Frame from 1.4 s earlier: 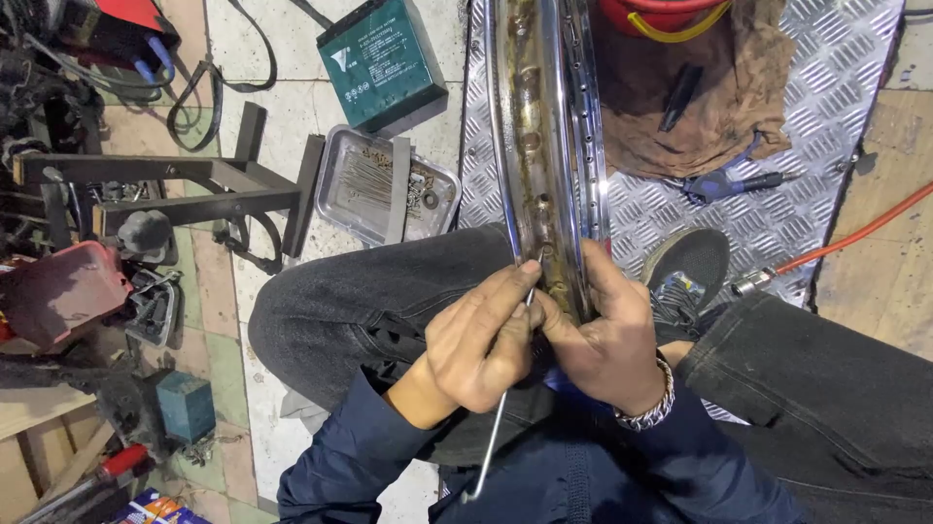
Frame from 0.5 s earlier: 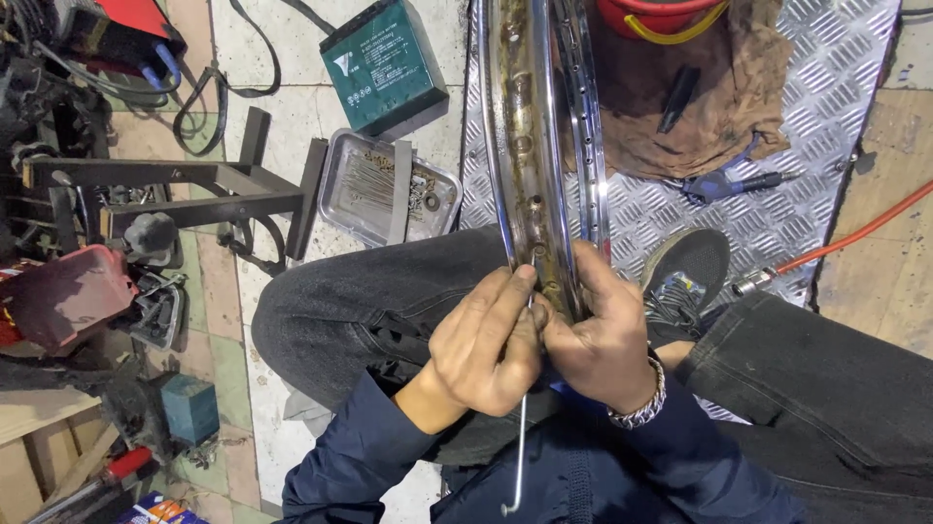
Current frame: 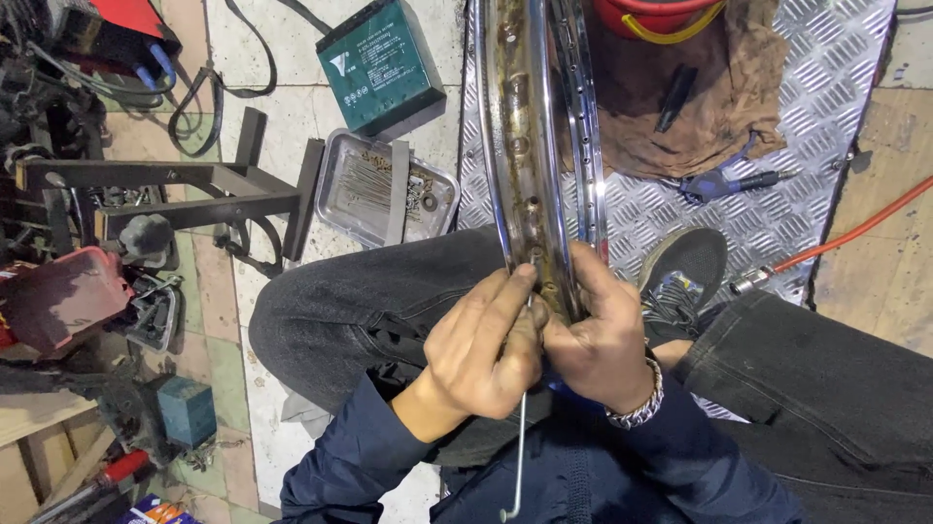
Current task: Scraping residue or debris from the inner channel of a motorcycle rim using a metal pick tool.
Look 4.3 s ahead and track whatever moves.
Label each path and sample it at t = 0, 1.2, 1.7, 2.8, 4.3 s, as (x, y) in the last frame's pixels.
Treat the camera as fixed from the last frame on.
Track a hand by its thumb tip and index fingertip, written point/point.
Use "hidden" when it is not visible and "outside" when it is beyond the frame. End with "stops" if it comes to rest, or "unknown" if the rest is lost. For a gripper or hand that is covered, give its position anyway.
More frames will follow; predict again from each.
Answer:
chrome motorcycle wheel rim: (531, 153) (530, 152) (582, 144) (622, 152) (577, 199)
thin metal pick with bent end: (525, 393) (476, 381) (477, 329) (542, 314) (493, 294)
left hand: (541, 297)/(536, 314) (520, 306)/(511, 311) (537, 286)/(529, 276) (628, 277)/(611, 271) (569, 250)/(557, 251)
right hand: (530, 296)/(535, 257) (519, 292)/(533, 251) (598, 265)/(585, 262) (663, 269)/(646, 266) (669, 214)/(697, 207)

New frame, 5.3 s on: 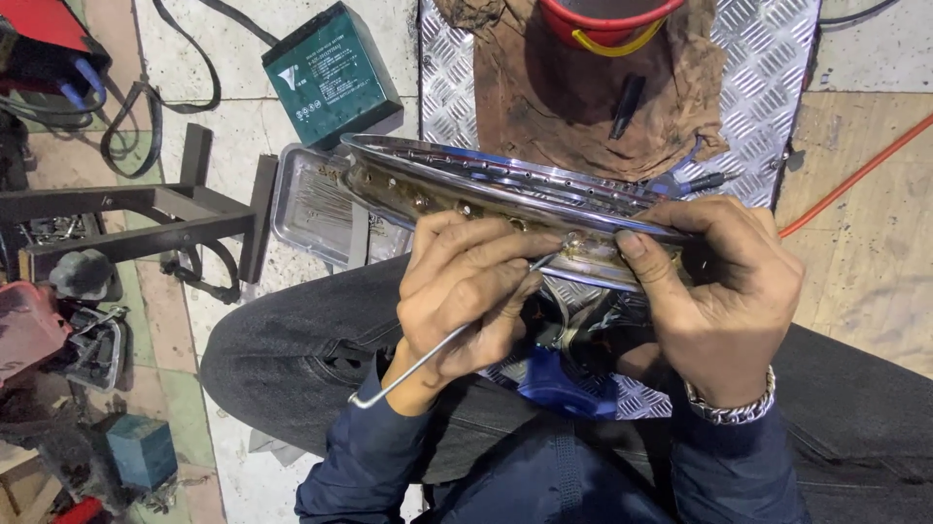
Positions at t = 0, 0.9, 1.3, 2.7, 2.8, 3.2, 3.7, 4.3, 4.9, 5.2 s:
thin metal pick with bent end: (458, 330) (448, 326) (439, 323) (419, 298) (422, 303) (429, 305) (425, 310) (423, 298) (420, 307) (425, 307)
left hand: (528, 277)/(523, 280) (507, 288)/(510, 277) (468, 328)/(507, 274) (490, 257)/(484, 260) (495, 261)/(488, 264) (503, 261)/(498, 269) (504, 258)/(500, 263) (507, 256)/(501, 264) (499, 260)/(492, 264) (505, 260)/(502, 261)
right hand: (624, 227)/(651, 223) (619, 226)/(645, 221) (614, 224)/(641, 219) stops

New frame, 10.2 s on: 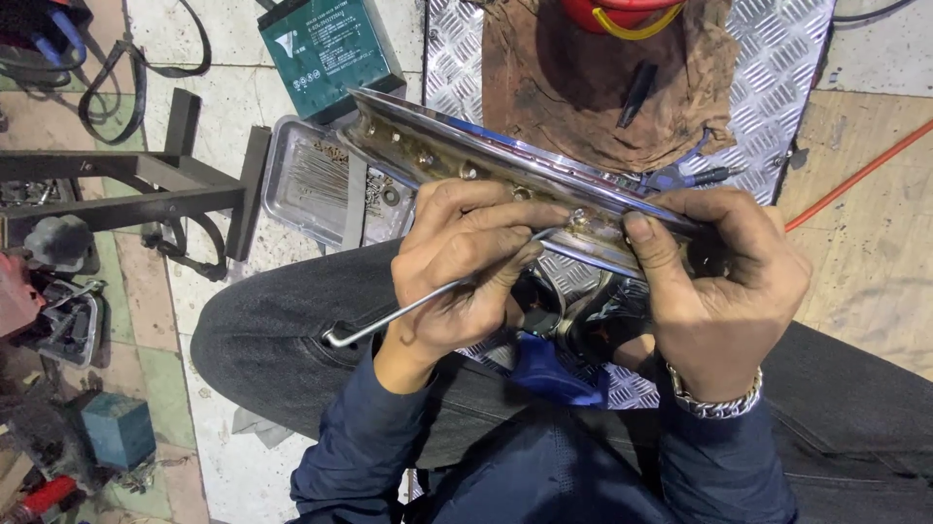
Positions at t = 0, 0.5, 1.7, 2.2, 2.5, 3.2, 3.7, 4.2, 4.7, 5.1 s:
chrome motorcycle wheel rim: (539, 180) (536, 185) (537, 182) (537, 180) (545, 194) (570, 217) (569, 210) (565, 207) stops
thin metal pick with bent end: (448, 288) (444, 309) (442, 285) (439, 283) (357, 220) (446, 296) (445, 282) (448, 283) (433, 273) (440, 278)
left hand: (533, 241)/(525, 241) (514, 261)/(516, 252) (528, 238)/(523, 243) (528, 237)/(519, 241) (411, 198)/(400, 203) (527, 267)/(522, 268) (525, 258)/(524, 259) (534, 255)/(527, 261) (513, 248)/(522, 245) (522, 254)/(518, 253)
right hand: (636, 210)/(665, 210) (633, 212)/(663, 213) (633, 213)/(658, 215) (633, 214)/(660, 214) (641, 221)/(667, 219) (646, 247)/(664, 236) (643, 233)/(662, 230) (641, 230)/(662, 231) (638, 233)/(661, 231) (633, 228)/(659, 234)

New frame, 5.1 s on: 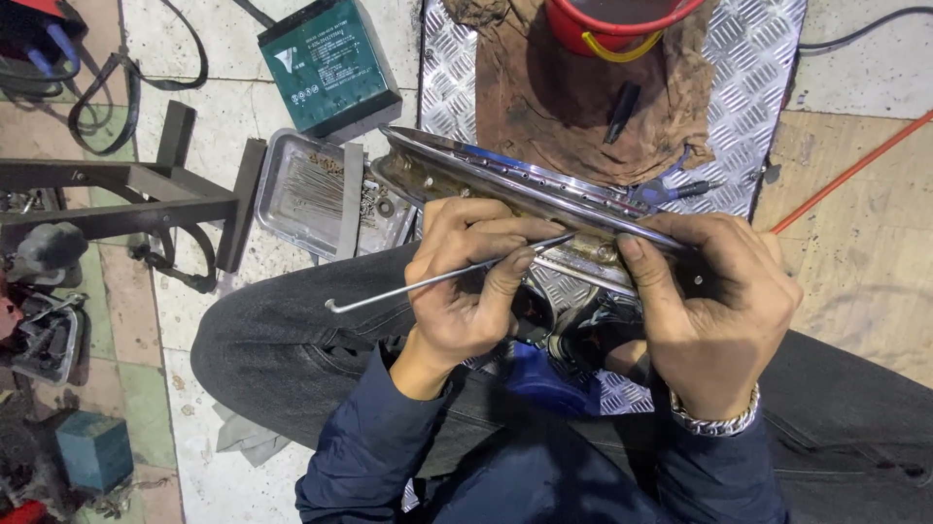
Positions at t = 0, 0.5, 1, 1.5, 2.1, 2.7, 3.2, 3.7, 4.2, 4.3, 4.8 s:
left hand: (527, 251)/(523, 250) (523, 244)/(535, 236) (528, 245)/(538, 243) (532, 246)/(543, 238) (532, 246)/(530, 249) (527, 244)/(541, 237) (530, 252)/(529, 251) (519, 244)/(524, 249) (528, 252)/(526, 255) stops

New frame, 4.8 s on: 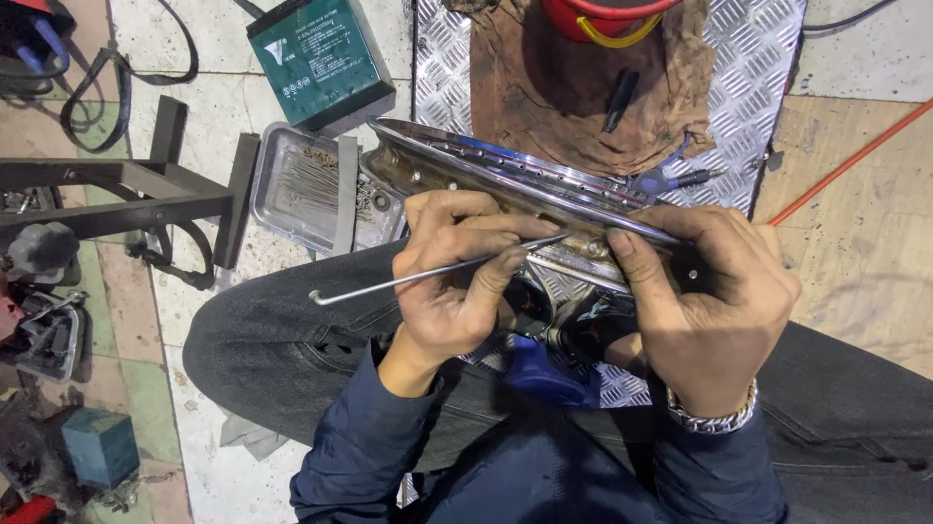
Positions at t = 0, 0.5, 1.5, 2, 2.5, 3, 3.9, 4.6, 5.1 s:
chrome motorcycle wheel rim: (551, 202) (551, 203) (557, 206) (572, 220) (572, 221) (569, 224) (570, 229) (565, 253) (576, 259)
thin metal pick with bent end: (440, 271) (442, 274) (453, 278) (462, 272) (464, 301) (462, 296) (459, 294) (464, 276) (474, 284)
left hand: (520, 247)/(518, 251) (519, 250)/(514, 255) (535, 261)/(527, 259) (554, 259)/(563, 251) (552, 264)/(548, 266) (551, 273)/(548, 270) (549, 270)/(546, 271) (542, 280)/(531, 281) (543, 289)/(526, 296)
right hand: (618, 225)/(645, 224) (620, 224)/(645, 226) (631, 232)/(641, 220) (627, 239)/(636, 226) (625, 236)/(635, 224) (623, 241)/(633, 228) (621, 242)/(630, 233) (588, 269)/(598, 253) (587, 273)/(591, 263)

